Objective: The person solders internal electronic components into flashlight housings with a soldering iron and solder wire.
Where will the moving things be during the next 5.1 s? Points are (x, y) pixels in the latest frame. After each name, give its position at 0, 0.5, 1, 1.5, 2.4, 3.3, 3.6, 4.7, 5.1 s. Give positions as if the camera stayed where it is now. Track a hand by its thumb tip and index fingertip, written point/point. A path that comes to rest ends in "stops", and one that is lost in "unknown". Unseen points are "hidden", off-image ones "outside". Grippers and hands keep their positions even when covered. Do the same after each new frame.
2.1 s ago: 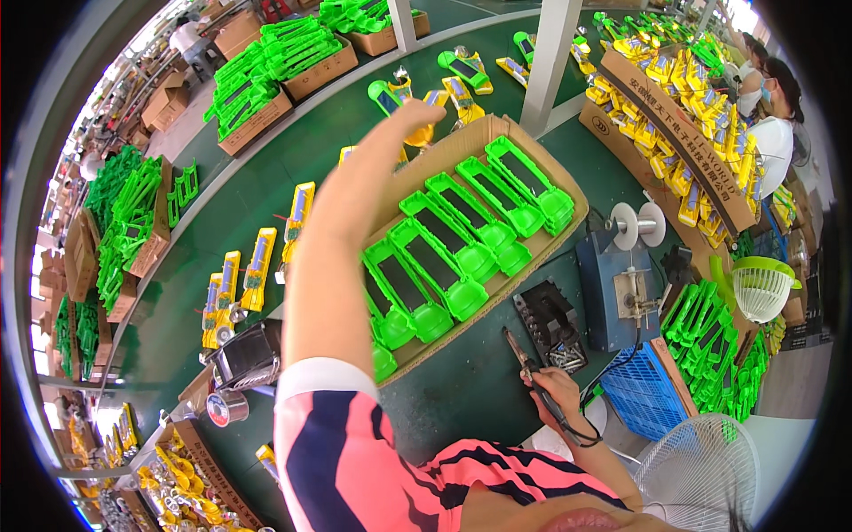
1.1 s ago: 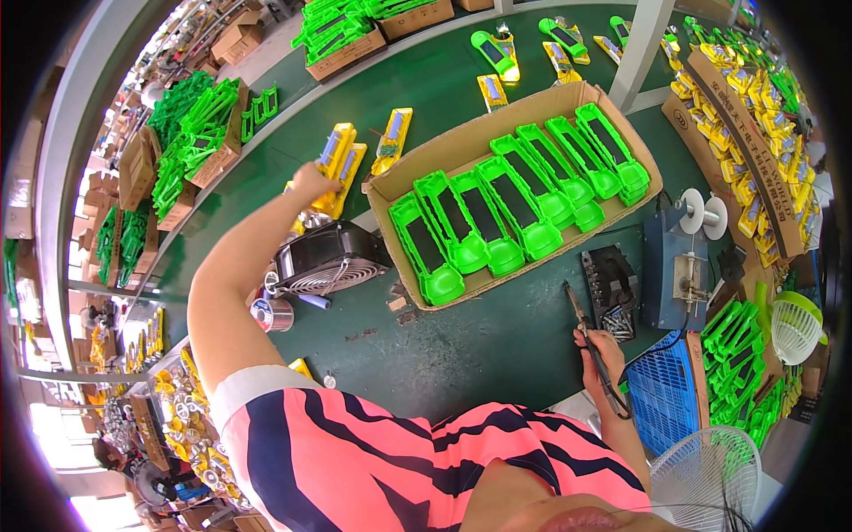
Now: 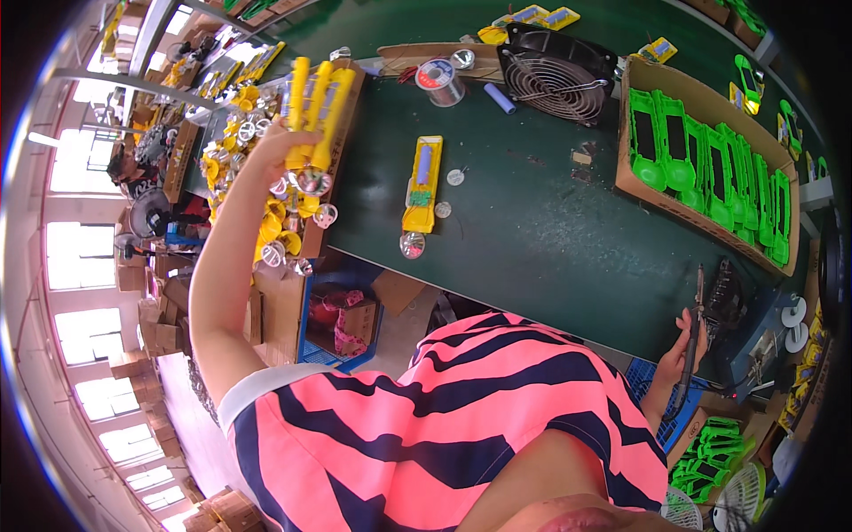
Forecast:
soldering iron: (694, 332) (701, 324) (693, 345) (716, 204) (687, 317) (597, 309) (604, 305) (615, 306) (612, 314)
bunch of yellow flashlight housings: (315, 120) (256, 144) hidden hidden hidden hidden hidden hidden hidden
yellow flashlight housing with battery: hidden hidden (526, 30) (512, 23) (523, 254) (516, 276) stops
green flashlight housing with solar panel: hidden hidden hidden (717, 169) (637, 266) (561, 267) (557, 265) (557, 265) (562, 271)
left hand: (323, 137)/(316, 118) (255, 147)/(256, 152) (432, 7)/(412, 9) (530, 6)/outside (480, 227)/(476, 217) (527, 238)/(530, 231) (522, 238)/(526, 238) (523, 241)/(525, 244) (522, 243)/(523, 245)
right hand: (688, 332)/(700, 320) (694, 330)/(707, 318) (687, 345)/(700, 333) (693, 208)/(727, 183) (673, 320)/(690, 312) (590, 311)/(599, 297) (593, 303)/(606, 291) (607, 299)/(608, 290) (587, 318)/(616, 300)

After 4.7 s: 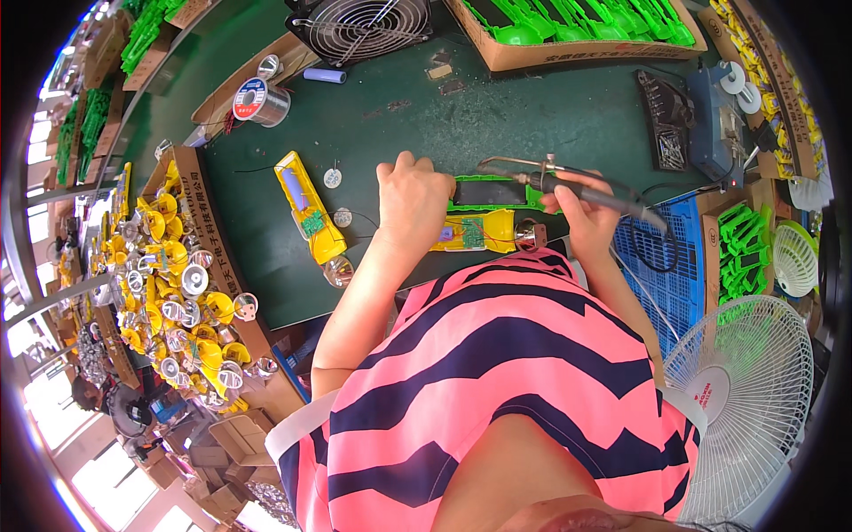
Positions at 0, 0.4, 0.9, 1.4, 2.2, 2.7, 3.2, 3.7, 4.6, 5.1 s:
soldering iron: (572, 189) (574, 198) (570, 197) (553, 188) (598, 180) (591, 184) (602, 199) (525, 202) (565, 221) (572, 242)
yellow flashlight housing with battery: (461, 233) (461, 233) (461, 233) (461, 233) (461, 233) (461, 233) (461, 233) (461, 233) (465, 198) (464, 203)
green flashlight housing with solar panel: (489, 193) (496, 195) (497, 195) (479, 188) (473, 159) stops
left hand: (438, 195)/(442, 196) (439, 198)/(442, 199) (472, 238)/(486, 227) (480, 213)/(480, 208) (487, 203)/(490, 203) unknown
right hand: (560, 189)/(555, 180) (552, 220)/(569, 183) (548, 221)/(567, 183) (538, 210)/(545, 173) (588, 188)/(587, 173) (562, 196)/(560, 185) (580, 206)/(581, 193) (505, 261)/(528, 199) (549, 234)/(561, 212) (557, 242)/(566, 228)

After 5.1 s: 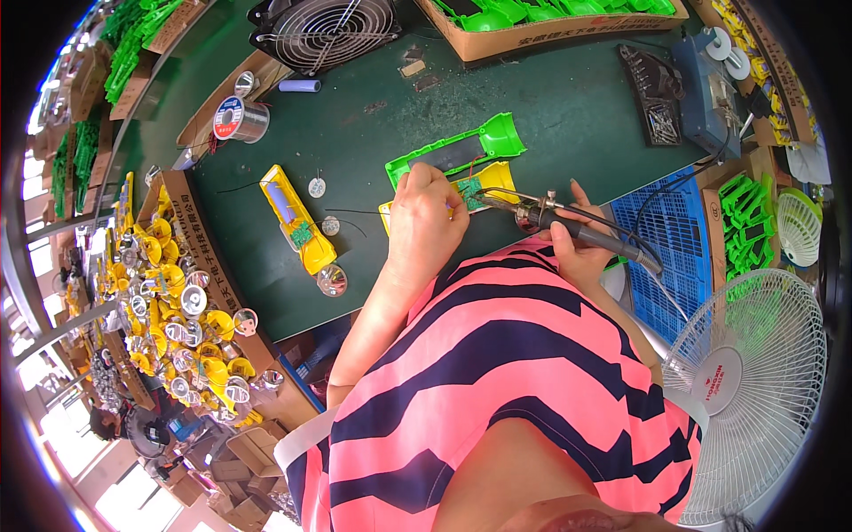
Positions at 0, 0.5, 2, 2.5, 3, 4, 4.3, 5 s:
soldering iron: (566, 226) (566, 219) (578, 223) (571, 222) (578, 219) (658, 41) (619, 11) (593, 10)
yellow flashlight housing with battery: (450, 198) (450, 198) (450, 198) (450, 198) (450, 198) (466, 181) outside outside
green flashlight housing with solar panel: (454, 153) (454, 153) (454, 153) (454, 153) (454, 153) (444, 162) outside outside
left hand: (455, 203)/(452, 202) (455, 202)/(452, 199) (459, 214)/(462, 208) (460, 214)/(466, 208) (459, 212)/(465, 206) (425, 217)/(405, 207) outside (218, 207)/(220, 185)
right hand: (550, 227)/(558, 212) (550, 221)/(558, 206) (560, 222)/(566, 207) (552, 222)/(556, 210) (561, 216)/(567, 204) (623, 32)/(638, 9) (583, 14)/outside (581, 12)/outside

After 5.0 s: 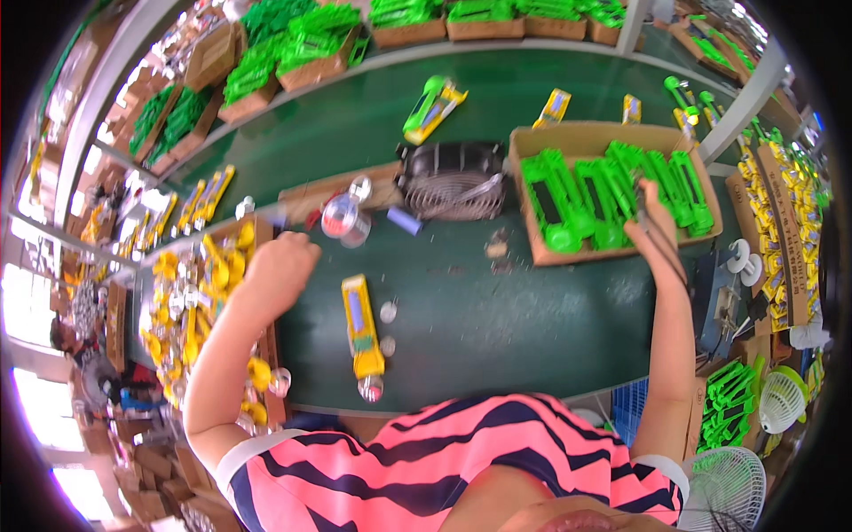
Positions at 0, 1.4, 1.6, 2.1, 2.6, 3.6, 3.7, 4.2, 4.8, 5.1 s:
soldering iron: (648, 219) (541, 369) (556, 366) (545, 343) (555, 346) (559, 352) (553, 348) (547, 348) (565, 368) (562, 361)
green flashlight housing with solar panel: (631, 186) (506, 341) (501, 344) (501, 344) (501, 344) (501, 344) (501, 344) (501, 344) (503, 349) (507, 339)
left hand: (297, 280)/(307, 263) (462, 330)/(467, 326) (460, 330)/(461, 329) (461, 330)/(463, 328) (459, 331)/(463, 330) (461, 334)/(463, 331) (461, 334)/(463, 331) (463, 332)/(465, 329) (455, 336)/(455, 336) (462, 325)/(461, 327)
right hand: (638, 220)/(643, 184) (534, 365)/(536, 352) (534, 369)/(541, 356) (534, 342)/(536, 334) (547, 351)/(550, 340) (550, 354)/(554, 344) (540, 349)/(541, 340) (535, 350)/(537, 340) (542, 375)/(563, 354) (541, 370)/(563, 341)

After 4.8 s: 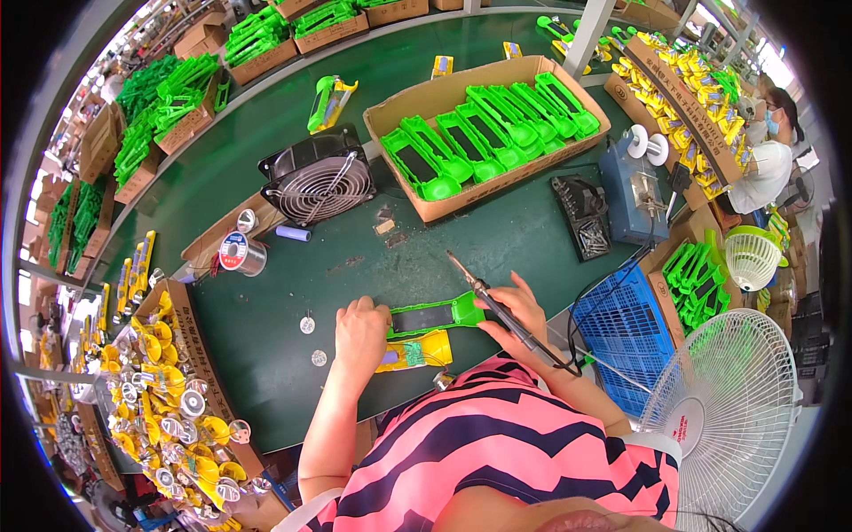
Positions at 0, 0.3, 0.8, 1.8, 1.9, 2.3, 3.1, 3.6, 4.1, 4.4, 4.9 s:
soldering iron: (499, 309) (494, 304) (496, 304) (470, 306) (504, 302) (498, 273) (509, 298) (450, 319) (453, 303) (504, 317) (510, 328)
yellow flashlight housing with battery: (405, 352) (405, 352) (405, 352) (405, 352) (405, 352) (405, 352) (405, 352) (405, 352) (403, 338) (406, 322) (407, 328)
green flashlight housing with solar panel: (431, 317) (431, 306) (431, 310) (401, 314) (401, 314) (401, 314) (401, 314) (401, 314) (397, 304) (400, 295) (400, 295)
left hand: (382, 324)/(383, 324) (384, 311)/(384, 313) (384, 313)/(384, 310) (419, 316)/(421, 314) (415, 316)/(418, 313) (412, 313)/(414, 312) (411, 313)/(414, 314) (417, 314)/(415, 315) (418, 336)/(418, 332) (415, 329)/(412, 326) (413, 333)/(410, 330)
right hand: (481, 326)/(490, 296) (478, 322)/(485, 284) (478, 324)/(485, 289) (463, 322)/(461, 293) (485, 308)/(484, 288) (486, 282)/(485, 273) (489, 310)/(491, 294) (443, 363)/(446, 308) (452, 337)/(446, 286) (484, 325)/(490, 307) (496, 333)/(499, 318)

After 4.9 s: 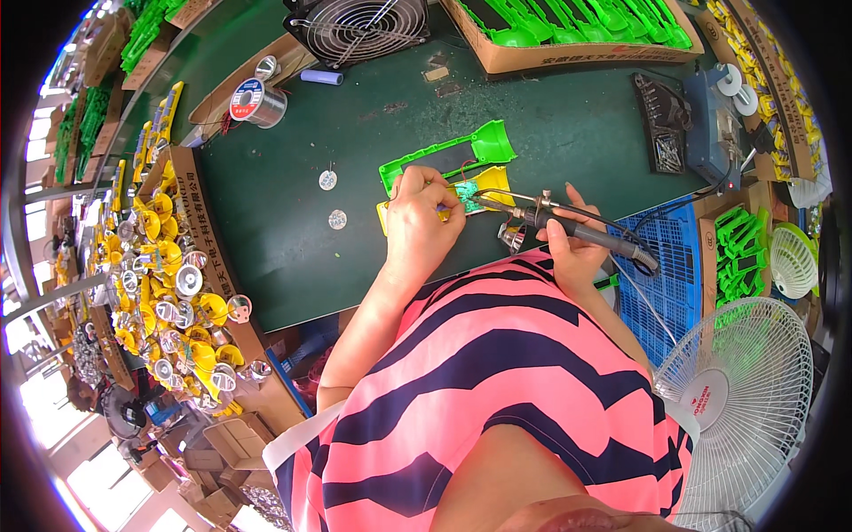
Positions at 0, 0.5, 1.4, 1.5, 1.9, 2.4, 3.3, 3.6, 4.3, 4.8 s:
soldering iron: (566, 226) (567, 225) (568, 229) (571, 225) (581, 220) (577, 222) (571, 220) (582, 214) (642, 169) (641, 34)
yellow flashlight housing with battery: (447, 201) (447, 201) (447, 201) (447, 201) (447, 201) (447, 201) (447, 201) (447, 201) (448, 201) (381, 20)
green flashlight housing with solar panel: (447, 160) (447, 160) (447, 160) (447, 160) (447, 160) (447, 160) (447, 160) (447, 160) (445, 164) outside
left hand: (453, 207)/(450, 203) (453, 204)/(450, 201) (397, 211)/(392, 214) (418, 212)/(424, 199) (405, 195)/(400, 186) (450, 224)/(465, 207) (452, 227)/(464, 209) (452, 228)/(464, 210) (384, 196)/(390, 175) (340, 73)/(295, 60)
right hand: (548, 227)/(555, 211) (546, 226)/(554, 208) (544, 223)/(551, 212) (543, 223)/(550, 210) (562, 219)/(570, 201) (557, 220)/(563, 207) (547, 219)/(553, 206) (561, 213)/(567, 197) (631, 172)/(637, 154) (613, 36)/(628, 6)

